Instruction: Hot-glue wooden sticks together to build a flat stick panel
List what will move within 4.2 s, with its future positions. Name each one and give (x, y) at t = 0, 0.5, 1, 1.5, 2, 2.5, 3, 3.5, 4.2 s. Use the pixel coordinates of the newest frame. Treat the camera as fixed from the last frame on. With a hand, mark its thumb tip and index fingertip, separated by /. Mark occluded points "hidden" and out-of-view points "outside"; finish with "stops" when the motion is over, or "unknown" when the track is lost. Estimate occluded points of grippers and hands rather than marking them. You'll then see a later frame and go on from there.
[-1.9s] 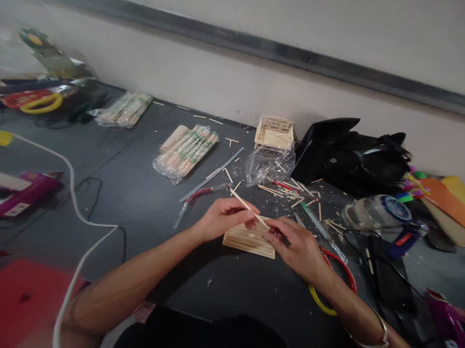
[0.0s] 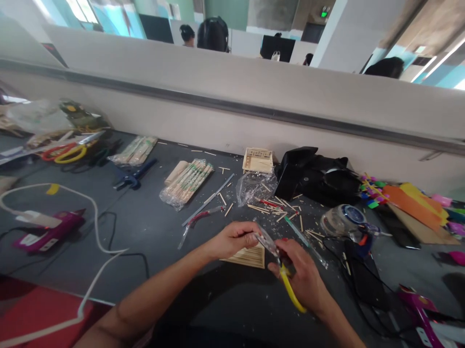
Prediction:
thin wooden stick: (256, 235) (255, 241) (258, 242) (235, 227) (227, 226) stops
scissors with red and yellow handles: (280, 266) (282, 264) (282, 268) (309, 276) (302, 281) stops
blue hot glue gun: (363, 240) (363, 240) (363, 240) (363, 240) (363, 243) (364, 244) (252, 232) stops
left hand: (264, 239)/(261, 245) (266, 243)/(264, 253) (268, 245)/(266, 258) (233, 224)/(232, 229) (227, 230)/(231, 230) (224, 228)/(228, 232) (226, 231)/(228, 231) stops
right hand: (273, 259)/(271, 246) (274, 261)/(271, 247) (286, 266)/(274, 252) (315, 285)/(308, 268) (361, 237)/(363, 239) (357, 245)/(350, 244) (248, 240)/(247, 238) (244, 241)/(242, 235) (248, 242)/(245, 229)

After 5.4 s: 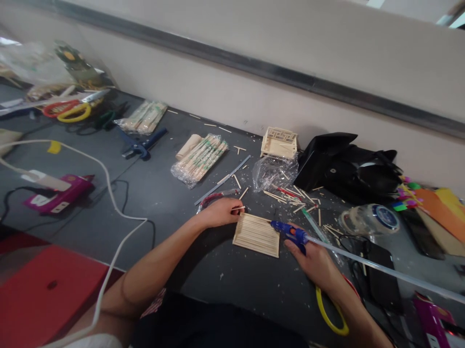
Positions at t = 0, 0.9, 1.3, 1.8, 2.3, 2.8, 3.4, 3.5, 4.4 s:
blue hot glue gun: (292, 235) (265, 228) (264, 228) (270, 230) (283, 236) (295, 239) (300, 240) (299, 240) (284, 233)
right hand: (286, 240)/(280, 230) (263, 233)/(259, 217) (262, 232)/(259, 218) (268, 233)/(267, 233) (279, 238)/(283, 245) (291, 241)/(293, 249) (294, 243)/(299, 249) (295, 243)/(300, 249) (280, 236)/(282, 242)

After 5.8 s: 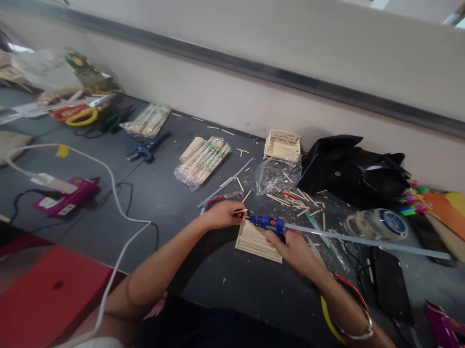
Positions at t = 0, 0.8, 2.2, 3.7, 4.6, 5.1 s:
blue hot glue gun: (270, 225) (305, 239) hidden (404, 230) stops
left hand: (243, 223)/(243, 220) (244, 223)/(243, 220) (263, 225)/(259, 230) (241, 221)/(244, 217) (242, 219)/(245, 218) (244, 217)/(246, 220)
right hand: (266, 230)/(263, 229) (302, 245)/(299, 257) unknown

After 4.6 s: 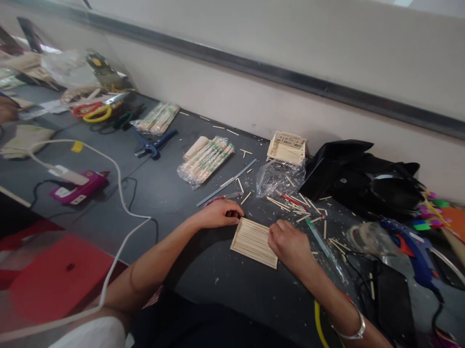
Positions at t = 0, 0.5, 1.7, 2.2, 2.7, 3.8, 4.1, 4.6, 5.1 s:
thin wooden stick: (255, 223) (256, 224) (260, 225) (260, 225) (260, 224) (265, 227) stops
left hand: (239, 221)/(243, 220) (242, 219)/(243, 221) (240, 218)/(242, 221) (240, 219)/(242, 222) (239, 218)/(243, 222) (255, 222)/(257, 226) stops

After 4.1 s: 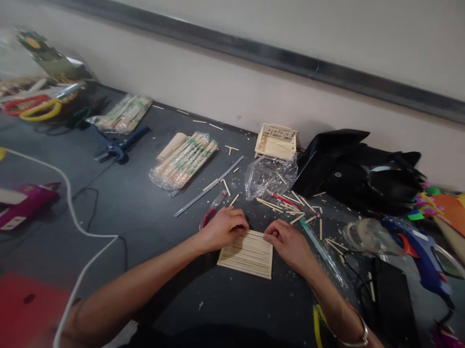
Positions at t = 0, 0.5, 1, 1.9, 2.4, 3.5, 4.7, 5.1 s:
left hand: (244, 229)/(246, 234) (246, 230)/(245, 233) (242, 230)/(246, 234) (246, 280)/(254, 225) (244, 278)/(250, 231) (240, 242)/(242, 225) (228, 280)/(231, 262) (231, 274)/(228, 271)
right hand: (266, 235)/(265, 239) (266, 236)/(267, 239) (266, 236)/(268, 239) (269, 255)/(266, 228) (262, 276)/(259, 235) (270, 272)/(276, 241) (283, 279)/(272, 264) (271, 288)/(267, 275)

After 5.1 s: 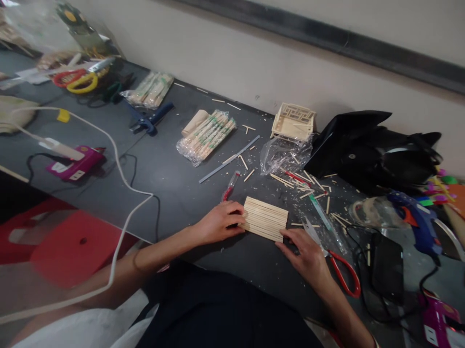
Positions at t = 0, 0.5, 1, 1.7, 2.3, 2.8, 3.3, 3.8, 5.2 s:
flat wooden stick panel: (264, 219) (264, 219) (264, 219) (274, 220) (263, 215) stops
left hand: (247, 228)/(243, 228) (247, 226)/(243, 230) (247, 227)/(243, 229) (251, 207)/(250, 207) (250, 192)/(247, 197) (262, 198)/(263, 202) (259, 196)/(263, 202) (259, 197)/(263, 202) (247, 194)/(249, 198)
right hand: (280, 242)/(276, 233) (280, 238)/(274, 238) (280, 240)/(274, 239) (297, 234)/(292, 230) (289, 204)/(287, 207) (285, 207)/(281, 210) (284, 206)/(280, 210) stops

